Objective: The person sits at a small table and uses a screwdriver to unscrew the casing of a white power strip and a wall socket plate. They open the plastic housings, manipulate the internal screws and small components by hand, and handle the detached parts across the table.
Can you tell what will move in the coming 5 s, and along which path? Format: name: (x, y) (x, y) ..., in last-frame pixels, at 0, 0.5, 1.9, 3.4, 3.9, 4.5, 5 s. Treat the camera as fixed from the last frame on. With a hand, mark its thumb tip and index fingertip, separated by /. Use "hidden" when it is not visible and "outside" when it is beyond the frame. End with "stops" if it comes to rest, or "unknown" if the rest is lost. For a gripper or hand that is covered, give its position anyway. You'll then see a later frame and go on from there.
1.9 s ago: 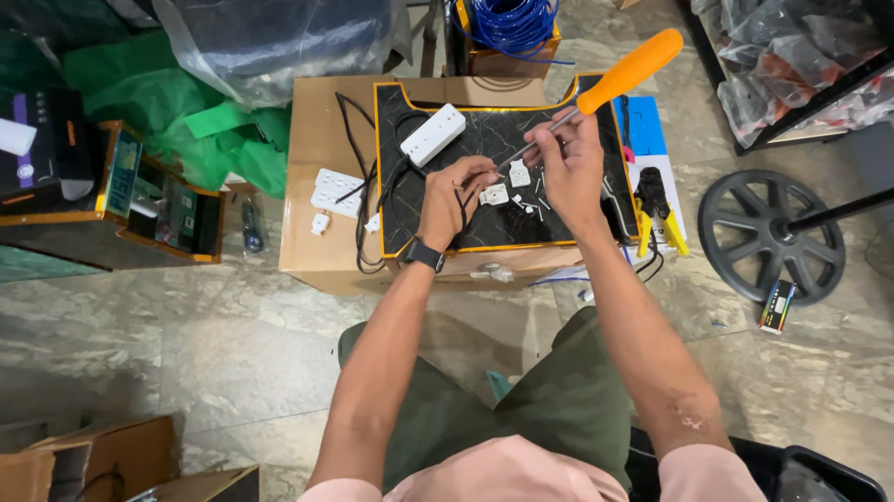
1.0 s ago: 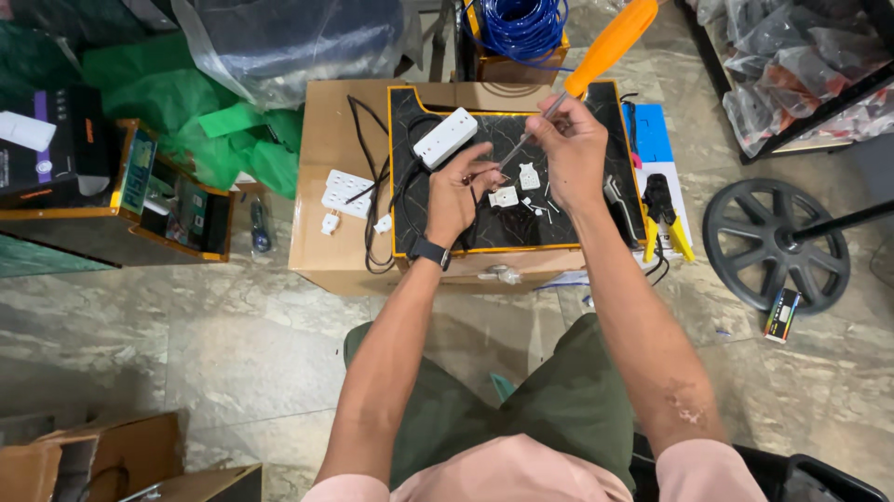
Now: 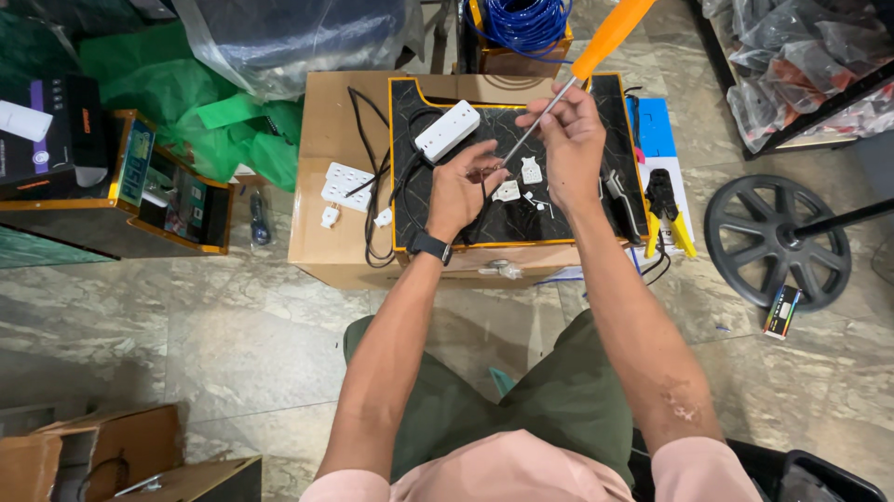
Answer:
orange-handled screwdriver: (585, 66) (599, 75) (527, 158) stops
black power cord: (483, 188) (479, 192) (460, 203) (491, 182) (493, 180) (487, 183) (486, 186)
small brass plug pin: (501, 163) (504, 163) hidden (517, 173) (517, 171) hidden hidden
left hand: (504, 174)/(495, 143) (505, 175)/(497, 157) (482, 179)/(470, 155) (509, 177)/(514, 176) (508, 172)/(516, 173) (511, 181)/(511, 184) (507, 184)/(502, 184)
right hand: (545, 117)/(554, 88) (556, 114)/(573, 95) (466, 201)/(463, 181) (526, 170)/(522, 169) (522, 179)/(522, 174) (526, 189)/(528, 181) (528, 194)/(530, 182)

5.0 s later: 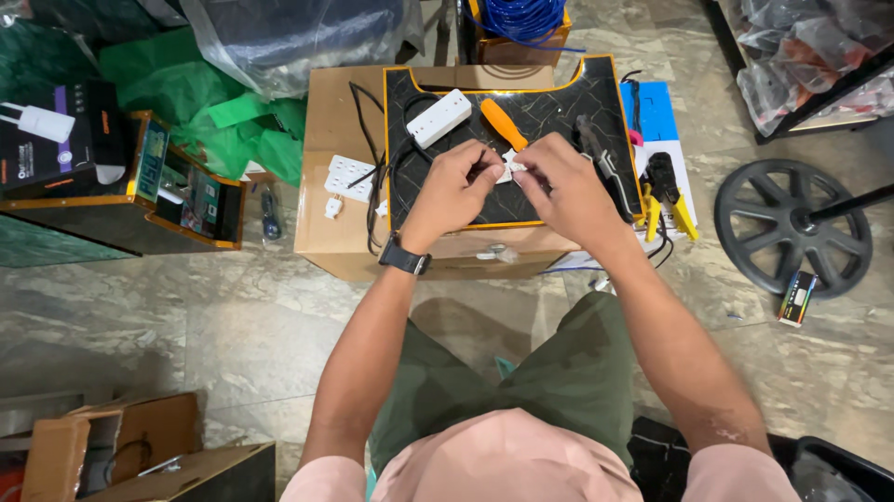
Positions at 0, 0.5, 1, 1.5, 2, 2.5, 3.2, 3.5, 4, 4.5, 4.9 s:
left hand: (499, 168)/(495, 168) (502, 172)/(500, 172) (501, 176)/(496, 177) (489, 165)/(496, 162) (492, 167)/(493, 164) (494, 172)/(495, 169) (498, 172)/(507, 161) (509, 184)/(506, 174) (503, 177)/(507, 169) stops
right hand: (518, 176)/(520, 164) (518, 173)/(519, 176) (520, 180)/(521, 177) (509, 182)/(519, 161) (507, 159)/(505, 168) (507, 162)/(511, 175) (530, 170)/(535, 187) (526, 157)/(519, 157) (515, 162)/(510, 163) (517, 164)/(513, 165) (519, 173)/(522, 172)

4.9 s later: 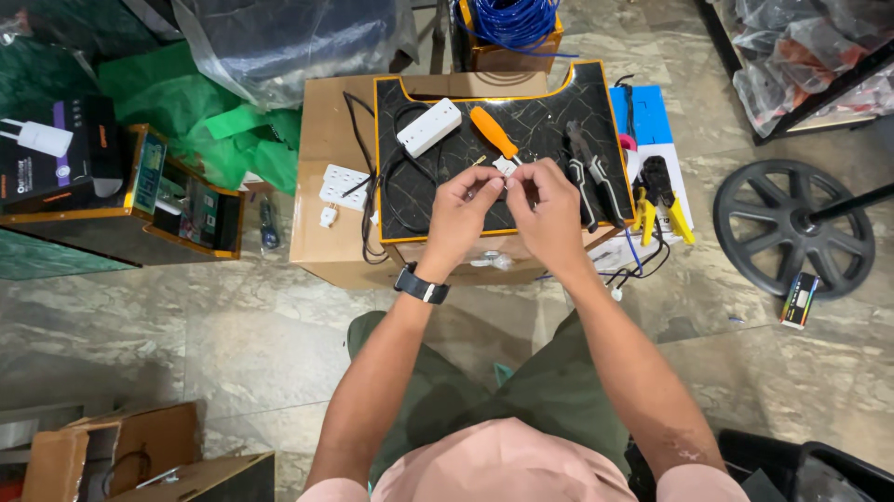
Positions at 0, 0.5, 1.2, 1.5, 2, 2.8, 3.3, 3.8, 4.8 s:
black power cord: (481, 185) (469, 191) (478, 203) (482, 201) (474, 195) (470, 195) (476, 199) stops
left hand: (498, 183)/(503, 179) (489, 189)/(496, 189) (496, 203)/(501, 200) (500, 206)/(502, 201) (493, 197)/(493, 187) (488, 196)/(489, 187) (493, 201)/(494, 194) (489, 206)/(490, 196) (494, 208)/(498, 201)
right hand: (512, 182)/(515, 181) (509, 191)/(507, 178) (521, 198)/(517, 187) (519, 200)/(519, 196) (507, 202)/(510, 190) (508, 201)/(514, 191) (513, 204)/(510, 205) (511, 198)/(511, 213) (526, 206)/(518, 186)

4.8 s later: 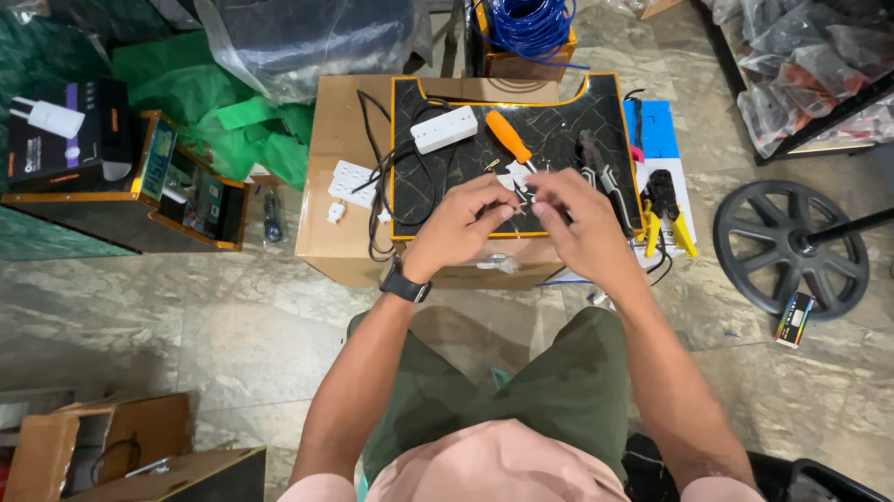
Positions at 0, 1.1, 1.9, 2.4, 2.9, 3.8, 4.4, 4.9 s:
black power cord: (493, 208) (486, 205) (478, 220) (459, 192) (464, 194) stops
small brass plug pin: (493, 165) (493, 165) (493, 165) (493, 165) (493, 170) (493, 181) stops
left hand: (509, 212)/(513, 205) (500, 207)/(501, 202) (495, 230)/(491, 215) (476, 188)/(471, 183) (484, 191)/(479, 187) stops
right hand: (541, 211)/(534, 191) (516, 210)/(516, 208) (522, 224)/(523, 232) (518, 187)/(520, 184) (511, 165)/(500, 164) (506, 185)/(503, 180) stops

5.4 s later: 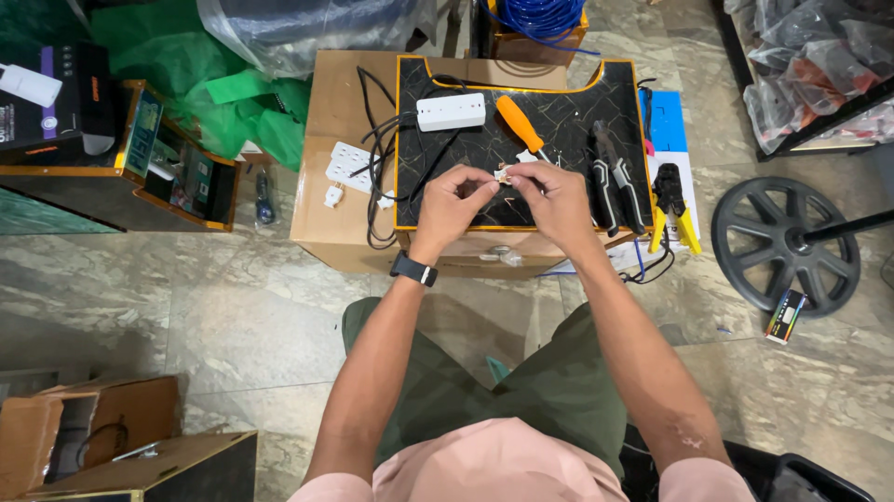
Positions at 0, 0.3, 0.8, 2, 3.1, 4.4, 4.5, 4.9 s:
orange-handled screwdriver: (535, 144) (535, 144) (535, 144) (535, 144) (562, 91) (537, 99) (538, 102) (543, 103)
right hand: (515, 178)/(510, 169) (513, 178)/(510, 165) (504, 189)/(506, 178) (528, 169)/(529, 160) (553, 95)/(566, 72) (523, 126)/(526, 103) (518, 125)/(530, 97) (513, 133)/(524, 125)

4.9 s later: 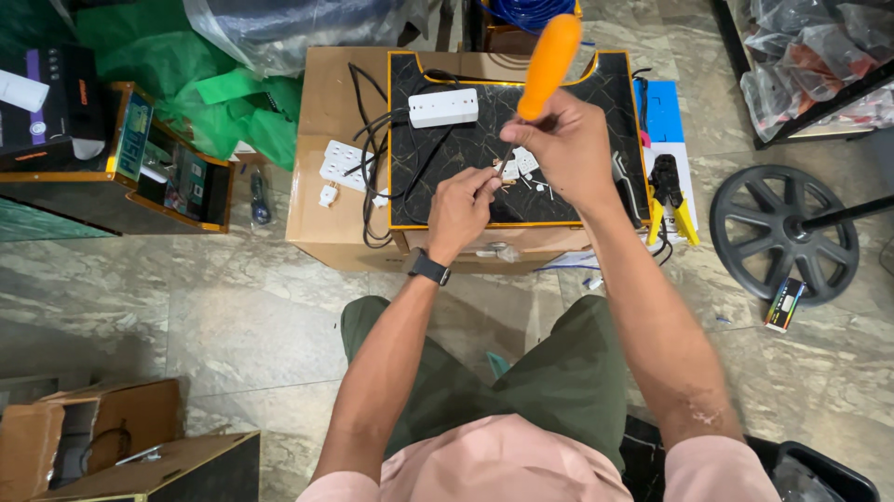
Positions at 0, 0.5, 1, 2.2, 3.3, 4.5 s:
orange-handled screwdriver: (536, 98) (539, 99) (542, 102) (538, 96) (537, 101) (551, 136)
black power cord: (481, 188) (480, 190) (481, 189) (483, 187) (481, 187) (455, 168)
small brass plug pin: (506, 183) (505, 183) (505, 182) (502, 184) (499, 185) (472, 151)
left hand: (495, 180)/(497, 171) (496, 183)/(498, 175) (495, 180)/(497, 172) (494, 183)/(496, 175) (490, 181)/(495, 176) (468, 164)/(464, 158)
right hand: (507, 129)/(518, 120) (509, 133)/(506, 121) (502, 133)/(520, 121) (533, 81)/(578, 25) (535, 77)/(577, 41) (539, 135)/(546, 103)

